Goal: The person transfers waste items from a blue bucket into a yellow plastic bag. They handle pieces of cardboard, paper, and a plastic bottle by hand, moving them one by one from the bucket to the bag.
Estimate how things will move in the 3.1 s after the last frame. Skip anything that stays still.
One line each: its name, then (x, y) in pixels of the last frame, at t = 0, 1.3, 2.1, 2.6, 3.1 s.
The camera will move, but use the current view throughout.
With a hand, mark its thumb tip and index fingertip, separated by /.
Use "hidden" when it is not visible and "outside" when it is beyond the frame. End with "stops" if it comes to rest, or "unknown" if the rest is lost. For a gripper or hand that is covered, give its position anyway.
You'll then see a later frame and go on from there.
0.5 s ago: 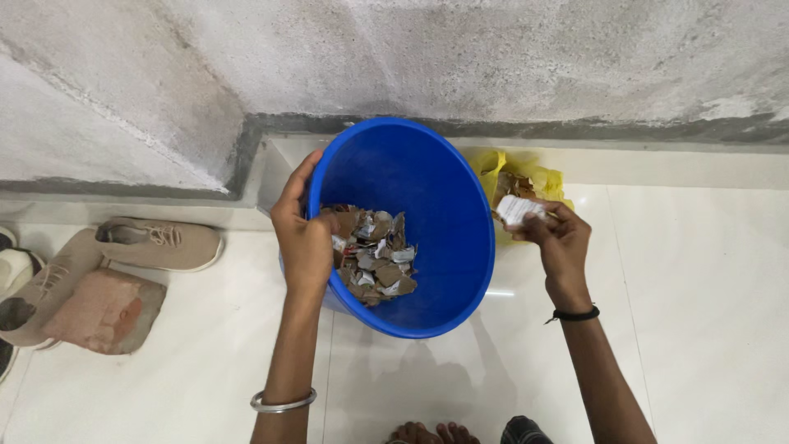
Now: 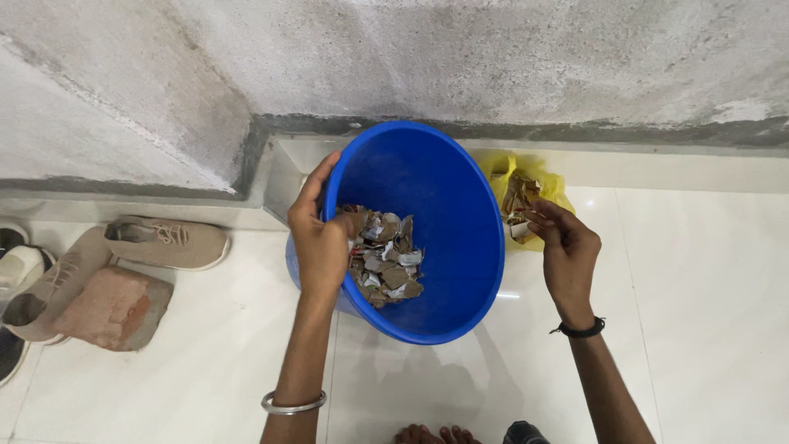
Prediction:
blue plastic bucket: (407, 234) (398, 236) (407, 231) (401, 237) (402, 251)
brown and white cardboard scraps: hidden (434, 225) (527, 202) hidden hidden
left hand: (346, 221)/(341, 153) (342, 225)/(329, 156) (353, 226)/(346, 157) (348, 226)/(338, 163) (339, 249)/(341, 175)
right hand: (549, 219)/(538, 203) (437, 235)/(429, 227) (522, 221)/(540, 202) (470, 221)/(461, 214) (371, 250)/(366, 223)

